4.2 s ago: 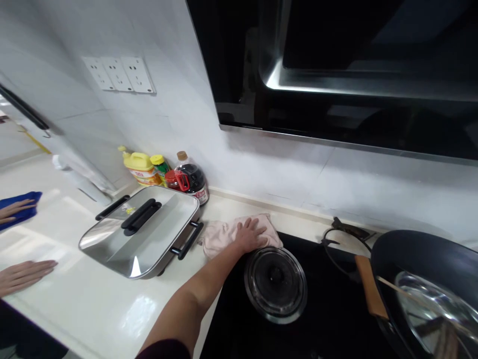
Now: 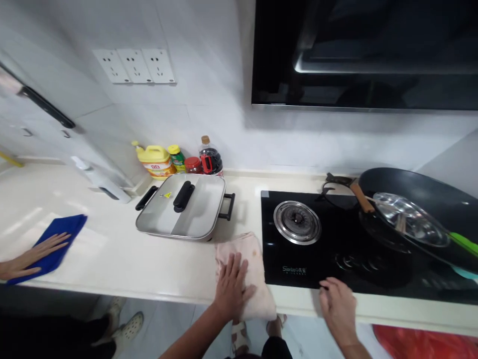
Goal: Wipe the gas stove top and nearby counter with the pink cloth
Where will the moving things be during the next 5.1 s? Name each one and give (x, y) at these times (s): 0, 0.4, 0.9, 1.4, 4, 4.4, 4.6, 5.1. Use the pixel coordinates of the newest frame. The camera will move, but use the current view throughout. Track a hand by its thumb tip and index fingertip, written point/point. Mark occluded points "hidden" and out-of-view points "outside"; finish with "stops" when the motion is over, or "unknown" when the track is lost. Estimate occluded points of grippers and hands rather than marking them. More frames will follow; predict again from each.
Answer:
pink cloth: (245, 274) (236, 275) (278, 277) (272, 263) (322, 223) (321, 222) (326, 226) (328, 239)
left hand: (251, 287)/(248, 261) (232, 277)/(234, 261) (259, 274)/(261, 258) (244, 281)/(251, 273) unknown
right hand: (321, 290)/(319, 286) (260, 309)/(263, 310) (315, 261)/(312, 254) (266, 251)/(284, 243) (322, 221)/(322, 222) (302, 202)/(294, 202) (313, 208)/(308, 203) (306, 225)/(314, 219)

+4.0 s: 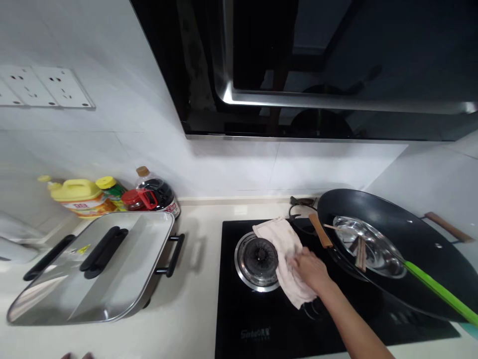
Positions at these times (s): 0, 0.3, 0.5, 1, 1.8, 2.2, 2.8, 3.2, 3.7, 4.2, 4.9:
pink cloth: (290, 259) (288, 258) (294, 261) (297, 280) (273, 332) (241, 329) (248, 341) (278, 318) (288, 300) (287, 260) (234, 252)
right hand: (289, 258)/(290, 257) (267, 235)/(261, 234) (279, 241)/(275, 233) (272, 264)/(282, 253) (253, 329)/(255, 298) (219, 305)/(225, 277) (234, 331)/(233, 303) (282, 294)/(278, 280) (294, 270)/(301, 258) (277, 235)/(274, 228) (234, 277)/(219, 270)

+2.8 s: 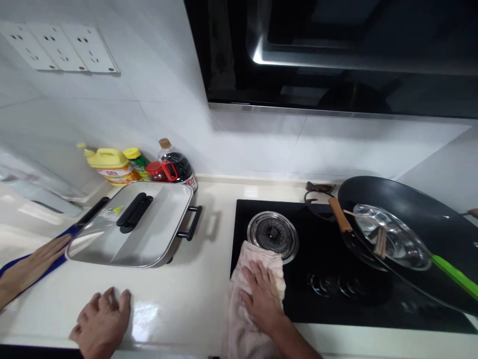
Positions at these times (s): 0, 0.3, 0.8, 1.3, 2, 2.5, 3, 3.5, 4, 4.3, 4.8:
pink cloth: (255, 301) (284, 288) (295, 274) (297, 240) (246, 227) (237, 239) (234, 274) (234, 224) (218, 251) (205, 274) (218, 242)
right hand: (244, 292)/(244, 270) (290, 269)/(287, 256) (304, 250)/(312, 240) (290, 216)/(286, 210) (245, 248)/(232, 241) (227, 227)/(237, 215) (221, 275)/(228, 253) (221, 211)/(225, 200) unknown

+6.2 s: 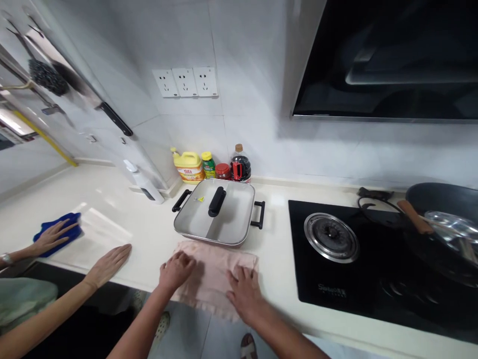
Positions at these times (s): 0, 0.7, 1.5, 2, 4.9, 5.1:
pink cloth: (214, 277) (274, 294) (318, 288) (334, 292) (439, 295) (437, 291)
left hand: (194, 261)/(191, 258) (274, 296)/(274, 272) (318, 284)/(316, 260) (335, 295)/(336, 268) unknown
right hand: (228, 291)/(228, 271) (316, 321)/(307, 312) (365, 316)/(354, 307) (380, 328)/(368, 311) (409, 264)/(397, 265) (399, 253)/(392, 256)

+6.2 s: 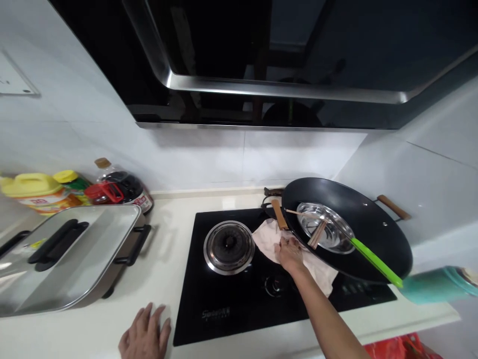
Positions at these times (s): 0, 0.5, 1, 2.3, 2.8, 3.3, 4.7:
pink cloth: (291, 254) (271, 236) (275, 263) (266, 234) (277, 258) (276, 249) (274, 323)
right hand: (277, 245)/(280, 240) (253, 225)/(257, 219) (251, 272)/(251, 260) (263, 234)/(264, 225) (288, 275)/(288, 279) (287, 253)/(285, 254) (307, 313)/(303, 308)

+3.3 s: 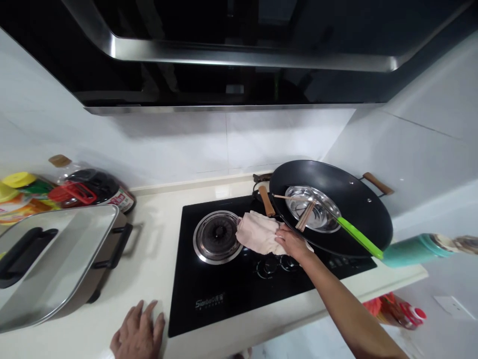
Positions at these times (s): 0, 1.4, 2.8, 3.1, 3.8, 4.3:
pink cloth: (266, 234) (266, 302) (252, 266) (268, 237) (247, 260) (239, 266)
right hand: (277, 238)/(275, 239) (296, 290)/(293, 286) (251, 251)/(245, 244) (272, 230)/(268, 220) (239, 262)/(241, 246) (242, 280)/(235, 259)

